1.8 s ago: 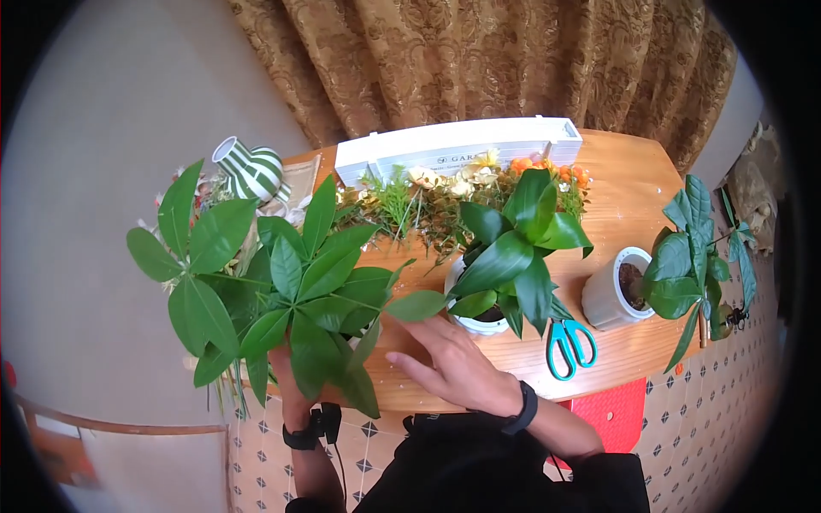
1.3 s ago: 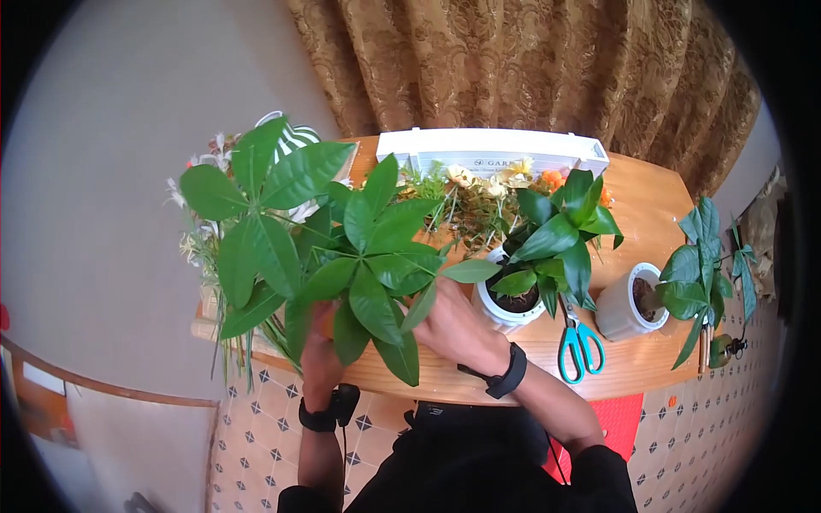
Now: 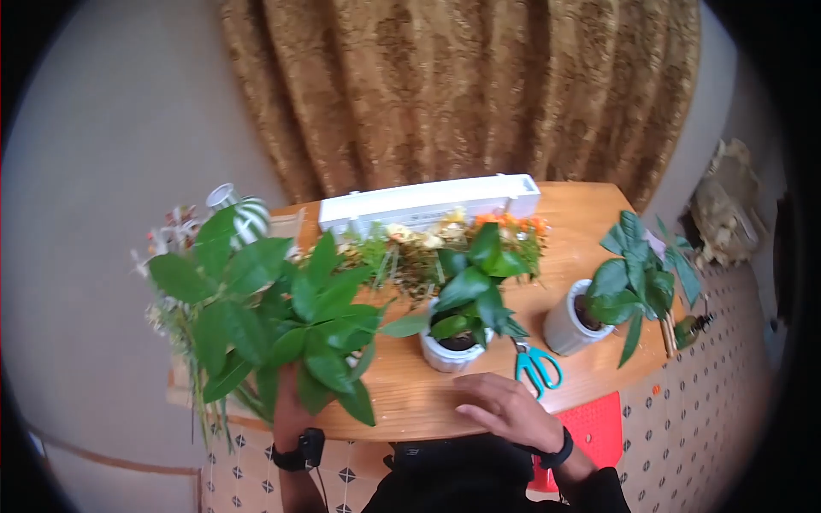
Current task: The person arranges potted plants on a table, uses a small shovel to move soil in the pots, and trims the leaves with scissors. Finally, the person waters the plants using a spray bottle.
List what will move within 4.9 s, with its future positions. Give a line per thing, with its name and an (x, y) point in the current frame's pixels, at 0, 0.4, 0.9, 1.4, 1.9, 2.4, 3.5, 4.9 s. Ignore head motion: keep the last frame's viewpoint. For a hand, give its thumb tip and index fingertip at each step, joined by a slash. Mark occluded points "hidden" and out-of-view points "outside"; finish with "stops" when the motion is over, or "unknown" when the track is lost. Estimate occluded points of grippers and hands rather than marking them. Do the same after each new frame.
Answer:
money tree plant in white hexagonal pot: (295, 327) (286, 333) (271, 337) (258, 348) (288, 337) (285, 332) (281, 332) hidden
teal-handled scissors: (530, 358) (526, 355) (527, 355) (539, 378) (554, 391) (541, 377) (530, 356) (534, 360)
left hand: (337, 391)/(302, 348) (320, 393)/(309, 379) (305, 403)/(292, 383) (295, 394)/(286, 378) (331, 383)/(304, 347) (331, 385)/(313, 363) (330, 388)/(298, 344) (463, 318)/(436, 271)
right hand: (464, 411)/(462, 385) (541, 389)/(551, 368) (536, 380)/(547, 363) (549, 402)/(546, 387) (560, 423)/(549, 402) (543, 411)/(546, 390) (543, 382)/(553, 365) (663, 344)/(670, 343)

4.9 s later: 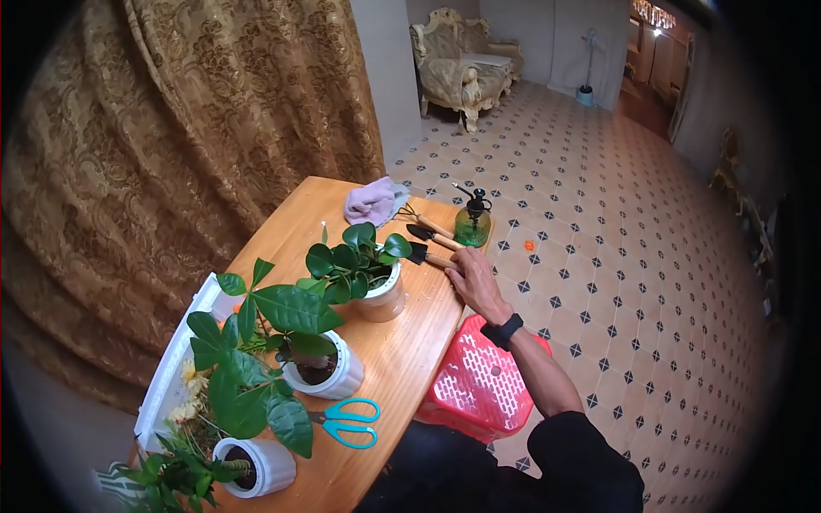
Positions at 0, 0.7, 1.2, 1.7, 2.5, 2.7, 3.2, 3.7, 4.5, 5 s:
small narrow shovel with wooden handle: (434, 237) (435, 238) (433, 237) (522, 190) outside outside outside outside outside hidden
left hand: (240, 457)/(199, 440) (236, 470)/(195, 454) outside outside outside outside outside outside stops
right hand: (451, 271)/(456, 263) (457, 255)/(465, 253) (456, 256)/(463, 252) (525, 252)/(523, 235) outside outside outside outside outside outside

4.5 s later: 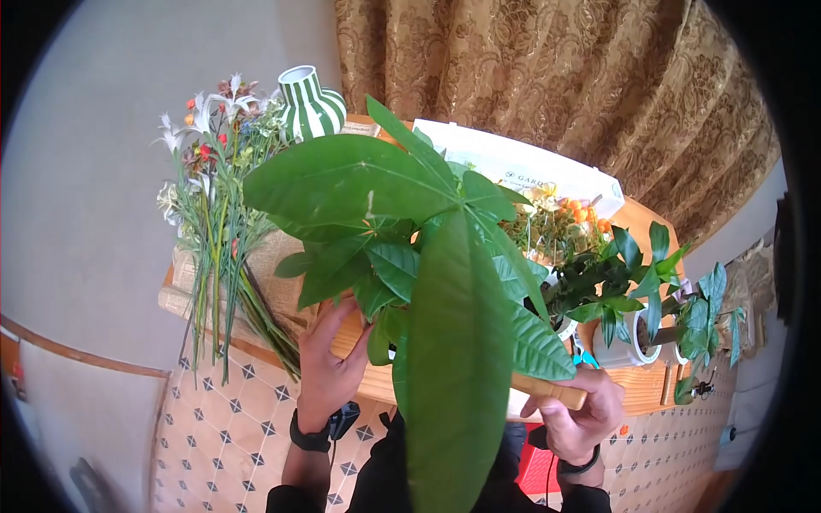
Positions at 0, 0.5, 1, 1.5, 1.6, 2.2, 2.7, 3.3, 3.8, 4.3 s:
money tree plant in white hexagonal pot: (421, 276) (420, 274) (420, 275) (420, 276) (420, 276) (420, 273) (406, 281) (415, 281) (400, 288) (430, 300)
small narrow shovel with wooden handle: (534, 386) hidden hidden hidden hidden hidden (514, 354) (531, 371) (534, 376) (526, 389)
left hand: (373, 326)/(364, 299) (374, 327)/(364, 298) (372, 327)/(362, 298) (372, 327)/(363, 300) (372, 327)/(364, 300) (375, 332)/(361, 298) (394, 372)/(353, 266) (421, 367)/(395, 292) (414, 361)/(360, 293) (423, 347)/(412, 333)
right hand: (526, 407)/(553, 379) (495, 382)/(521, 348) (484, 351)/(500, 318) (505, 341)/(521, 311) (501, 341)/(515, 313) (515, 342)/(532, 315) (568, 353)/(575, 335) (555, 385)/(578, 365) (562, 390)/(585, 368) (556, 405)/(582, 383)

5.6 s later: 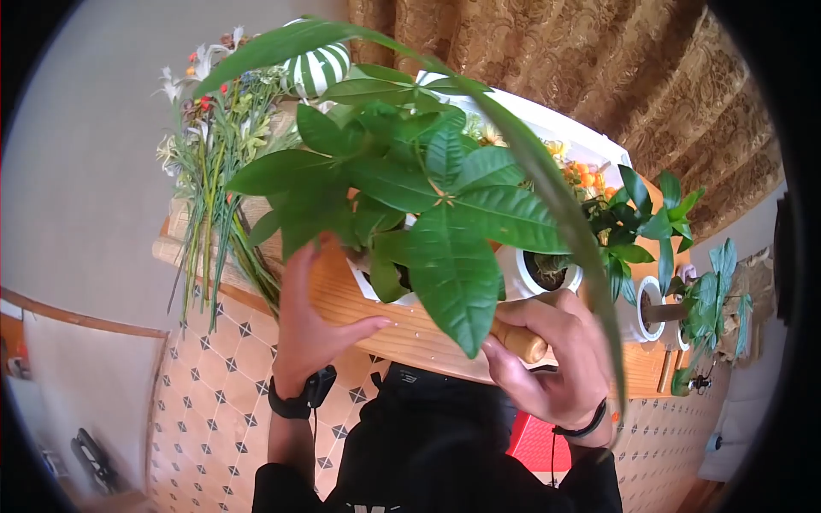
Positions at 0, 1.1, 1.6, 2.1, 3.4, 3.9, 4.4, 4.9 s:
money tree plant in white hexagonal pot: (410, 212) (367, 207) (370, 207) (377, 210) (384, 206) (393, 209) stops
small narrow shovel with wooden handle: (505, 333) (438, 293) (439, 293) (443, 296) (431, 321) (439, 318) (475, 327) (516, 337)
left hand: (372, 313)/(317, 245) (410, 302)/(359, 217) (411, 303)/(362, 220) (417, 308)/(364, 218) (418, 303)/(375, 231) (418, 308)/(382, 257) (382, 304)/(373, 277) (398, 313)/(368, 261)
right hand: (482, 338)/(513, 304) (472, 315)/(477, 279) (469, 313)/(477, 280) (481, 324)/(508, 290) (469, 355)/(442, 337) (476, 357)/(471, 342) (488, 382)/(490, 351) (533, 370)/(571, 339)

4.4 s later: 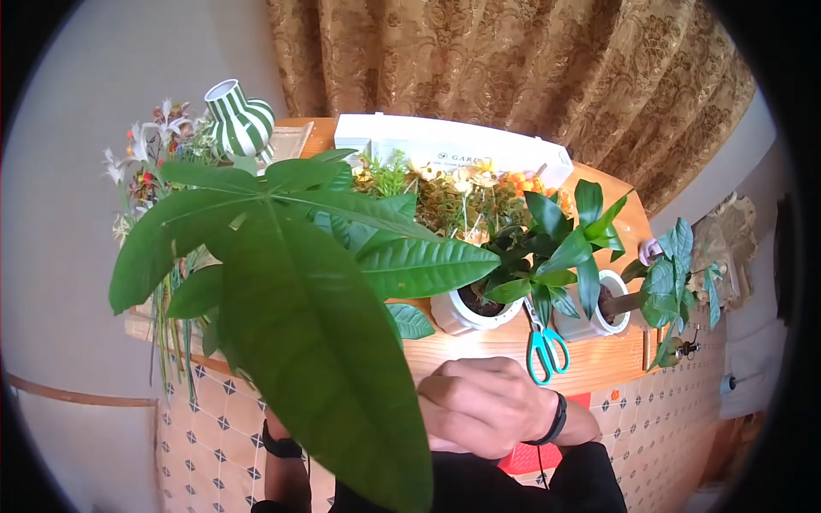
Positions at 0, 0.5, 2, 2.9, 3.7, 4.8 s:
money tree plant in white hexagonal pot: (308, 282) (318, 277) (336, 282) (328, 306) (323, 304) (306, 305)
small narrow shovel with wooden handle: (401, 377) (437, 382) (381, 347) (453, 320) (435, 333) (423, 326)
left hand: (332, 357)/(318, 334) (347, 363)/(313, 318) (353, 379)/(345, 353) (381, 358)/(344, 308) (368, 355)/(321, 310) (373, 349)/(341, 308)
right hand: (422, 423)/(411, 400) (462, 409)/(492, 377) (421, 350)/(455, 321) (419, 331)/(438, 299) (410, 346)/(418, 311) (419, 339)/(424, 303)

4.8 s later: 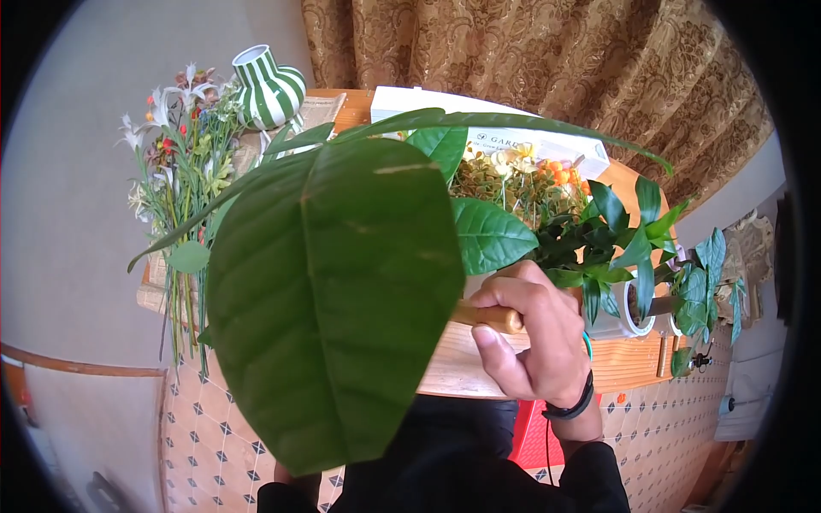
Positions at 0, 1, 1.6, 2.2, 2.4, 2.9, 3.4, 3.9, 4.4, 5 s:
money tree plant in white hexagonal pot: (336, 282) (353, 284) (362, 283) (348, 280) (338, 279) (328, 279) (324, 271) (320, 271) (325, 267) (342, 262)
small narrow shovel with wooden handle: (477, 315) (487, 349) (500, 339) (480, 334) (474, 318) (464, 312) (463, 322) (462, 327) (457, 332) (450, 333)
left hand: (405, 333)/(373, 288) (401, 341)/(366, 300) (397, 341)/(355, 291) (396, 341)/(356, 293) (394, 347)/(361, 306) (397, 342)/(369, 300) (398, 341)/(376, 302) (395, 339)/(378, 306) (400, 339)/(377, 301) (404, 347)/(372, 298)
right hand: (470, 329)/(483, 290) (459, 347)/(475, 315) (469, 346)/(488, 308) (463, 342)/(478, 306) (470, 336)/(486, 299) (466, 330)/(481, 295) (466, 338)/(479, 305) (465, 342)/(471, 310) (464, 351)/(467, 319) (455, 347)/(463, 320)

